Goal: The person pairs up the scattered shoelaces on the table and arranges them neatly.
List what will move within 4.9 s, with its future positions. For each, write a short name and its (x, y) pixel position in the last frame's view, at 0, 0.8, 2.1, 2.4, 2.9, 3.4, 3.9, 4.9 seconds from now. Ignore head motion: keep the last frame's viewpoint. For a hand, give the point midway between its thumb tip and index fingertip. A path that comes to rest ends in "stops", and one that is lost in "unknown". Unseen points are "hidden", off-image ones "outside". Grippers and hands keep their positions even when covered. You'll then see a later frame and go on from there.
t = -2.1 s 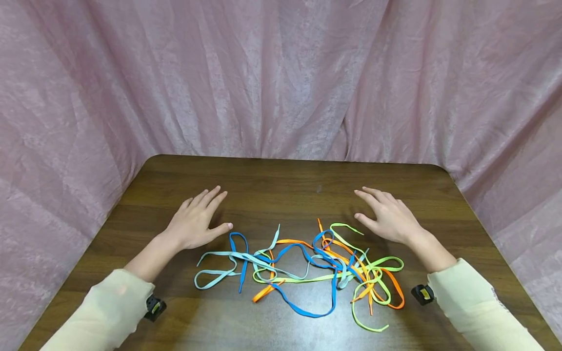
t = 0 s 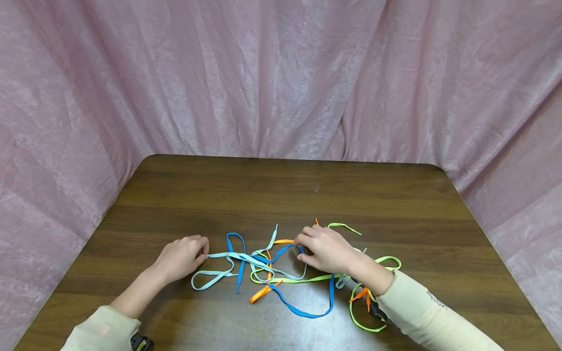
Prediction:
light blue shoelace: (293, 277) (282, 274) (284, 252) (288, 243) (296, 234) (295, 232) (290, 226) (282, 217)
left hand: (202, 255) (202, 243) (195, 228) (190, 225) (182, 222) (176, 219) (170, 217) (165, 214)
right hand: (294, 252) (285, 272) (292, 253) (299, 247) (312, 239) (328, 234) (348, 230) (388, 220)

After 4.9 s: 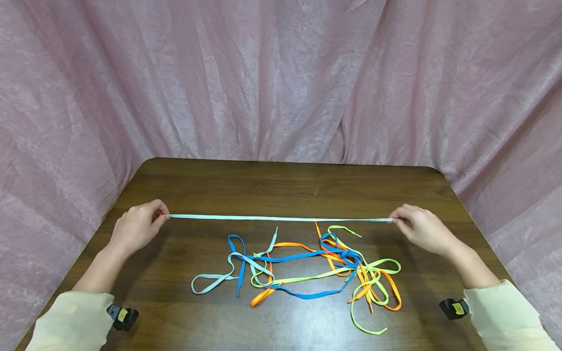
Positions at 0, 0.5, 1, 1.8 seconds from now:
light blue shoelace: (283, 219) (285, 217) (291, 214) (291, 206)
left hand: (165, 216) (164, 214) (173, 209) (180, 200)
right hand: (387, 221) (397, 217) (399, 213) (396, 206)

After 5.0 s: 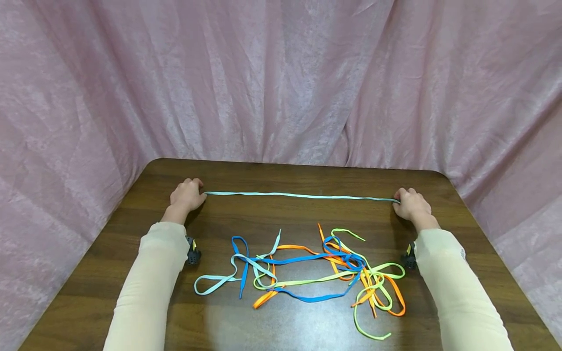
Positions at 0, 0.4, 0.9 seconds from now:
right hand: (392, 200) (389, 198) (365, 198)

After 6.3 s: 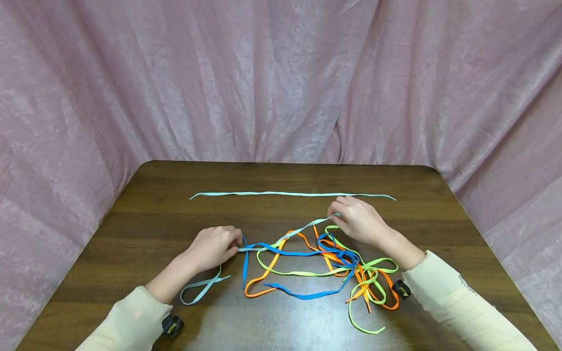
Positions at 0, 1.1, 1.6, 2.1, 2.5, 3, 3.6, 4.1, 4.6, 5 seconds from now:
light blue shoelace: (246, 250) (289, 235) (288, 239) (278, 238) (267, 239) (265, 233) (278, 228) (293, 225) (297, 223) (298, 223)
left hand: (235, 246) (284, 239) (279, 241) (271, 240) (261, 242) (247, 240) (227, 235) (212, 230) (197, 224) (185, 223)
right hand: (327, 217) (323, 211) (327, 211) (338, 212) (348, 210) (360, 209) (376, 215) (392, 218) (400, 219) (405, 219)

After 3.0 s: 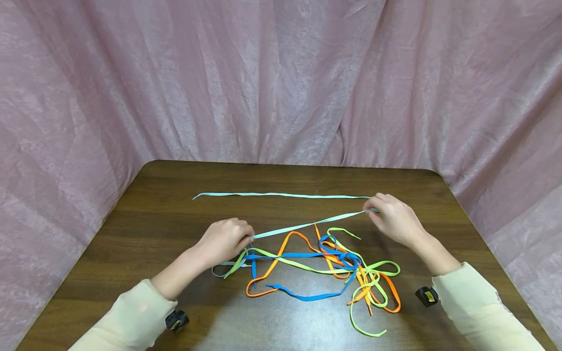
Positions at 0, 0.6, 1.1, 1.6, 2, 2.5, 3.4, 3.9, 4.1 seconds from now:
light blue shoelace: (268, 234) (281, 229) (296, 226) (300, 224) (300, 224) (298, 223) (297, 216) (295, 206) (295, 204)
left hand: (250, 241) (230, 235) (215, 229) (200, 224) (188, 222) (180, 221) (182, 210) (184, 203) (184, 201)
right hand: (363, 211) (379, 218) (395, 220) (403, 221) (408, 222) (409, 223) (405, 217) (400, 208) (400, 205)

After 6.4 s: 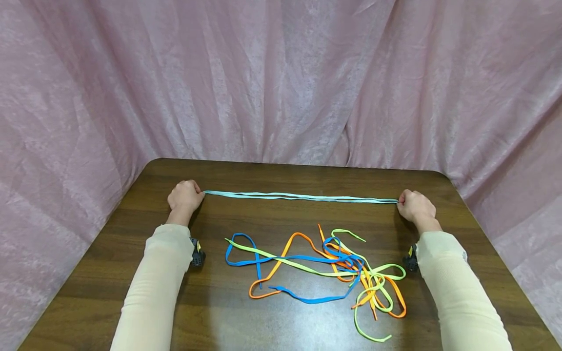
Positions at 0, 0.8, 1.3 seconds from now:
left hand: (199, 193) (200, 189) (217, 193)
right hand: (397, 204) (397, 201) (385, 200)

